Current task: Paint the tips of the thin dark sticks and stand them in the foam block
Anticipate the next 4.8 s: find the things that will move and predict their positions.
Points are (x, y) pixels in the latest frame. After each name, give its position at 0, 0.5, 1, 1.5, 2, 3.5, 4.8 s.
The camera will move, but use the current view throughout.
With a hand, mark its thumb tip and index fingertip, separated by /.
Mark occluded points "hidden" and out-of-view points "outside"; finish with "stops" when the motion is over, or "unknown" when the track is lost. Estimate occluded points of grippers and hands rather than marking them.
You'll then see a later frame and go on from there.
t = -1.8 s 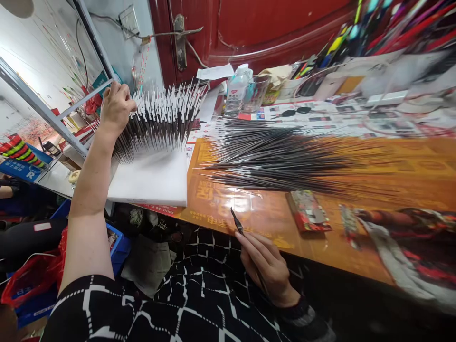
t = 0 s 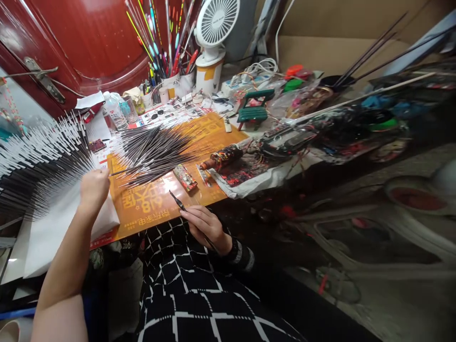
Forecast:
thin black paintbrush: (187, 214) (204, 211) (199, 210) (180, 215) (163, 221) (199, 215) (194, 206)
thin dark stick with white tip: (128, 170) (153, 187) (156, 186) (159, 189) (159, 192) (158, 190) (159, 188)
left hand: (104, 180)/(106, 181) (135, 198)/(137, 196) (138, 198)/(141, 194) (142, 198)/(145, 195) stops
right hand: (190, 220)/(182, 212) (201, 212)/(195, 202) (198, 215)/(191, 205) (182, 222)/(174, 213) (166, 228)/(155, 220) (194, 214)/(186, 205) (193, 210)/(185, 198)

